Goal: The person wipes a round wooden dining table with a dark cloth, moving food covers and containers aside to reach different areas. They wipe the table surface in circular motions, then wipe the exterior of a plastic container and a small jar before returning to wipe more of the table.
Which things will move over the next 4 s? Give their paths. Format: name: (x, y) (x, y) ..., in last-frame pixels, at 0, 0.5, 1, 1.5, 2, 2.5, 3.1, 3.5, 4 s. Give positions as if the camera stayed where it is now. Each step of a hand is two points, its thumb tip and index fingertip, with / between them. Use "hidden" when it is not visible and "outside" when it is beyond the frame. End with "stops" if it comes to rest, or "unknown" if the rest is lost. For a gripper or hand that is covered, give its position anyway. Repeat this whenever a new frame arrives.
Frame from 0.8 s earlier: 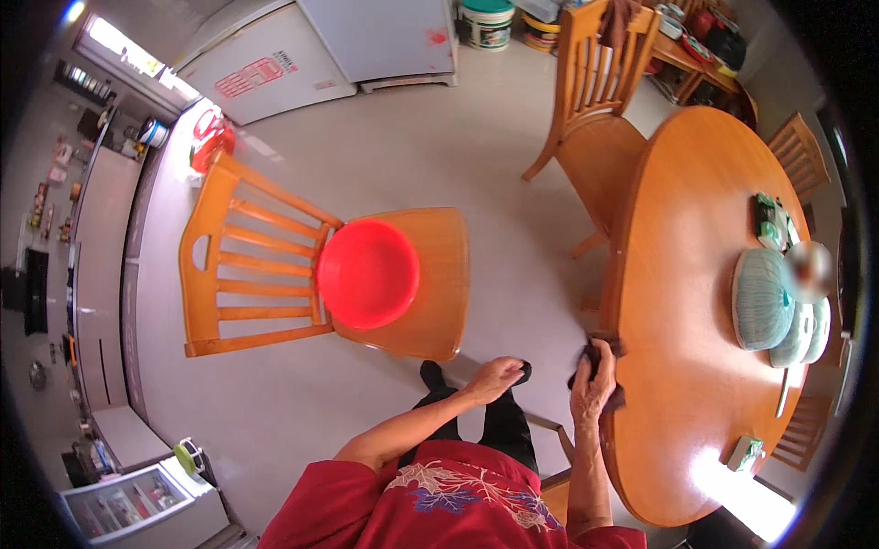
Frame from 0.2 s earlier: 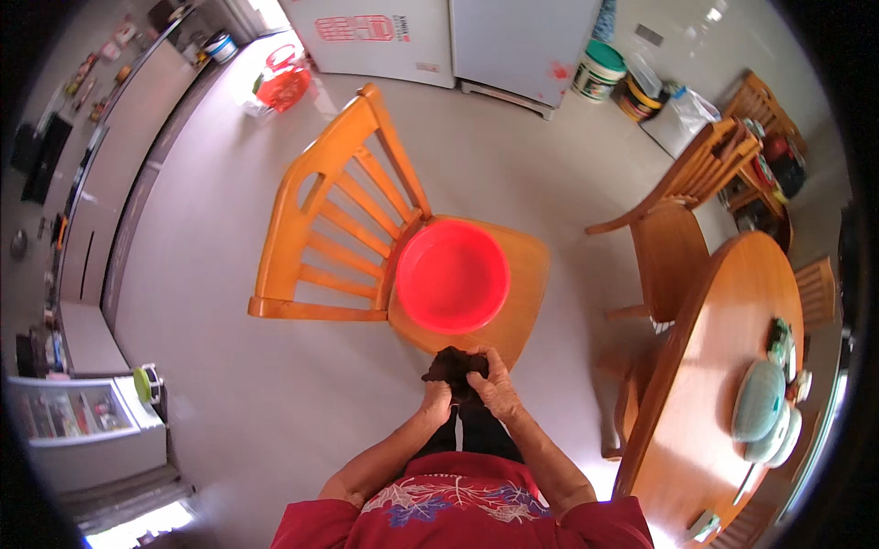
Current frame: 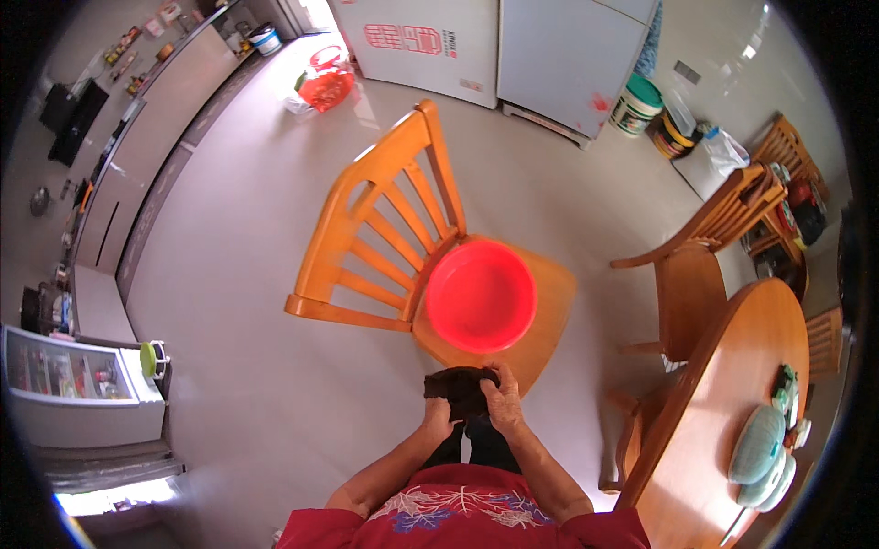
dark cloth: (460, 388) (331, 392) (212, 259) (172, 179) (190, 94) (177, 79) (187, 47) (188, 34) (194, 21)
left hand: (448, 372)/(464, 372) (324, 374)/(336, 368) (210, 260)/(217, 251) (164, 192)/(167, 185) (178, 123)/(182, 119) (173, 93)/(178, 92) (185, 50)/(189, 49) (186, 35)/(190, 34) (191, 21)/(192, 21)
right hand: (477, 382)/(478, 367) (308, 381)/(308, 369) (213, 250)/(208, 239) (180, 152)/(178, 154) (193, 77)/(192, 77) (176, 65)/(176, 66) (189, 38)/(189, 39) (192, 26)/(192, 27) (199, 10)/(199, 11)

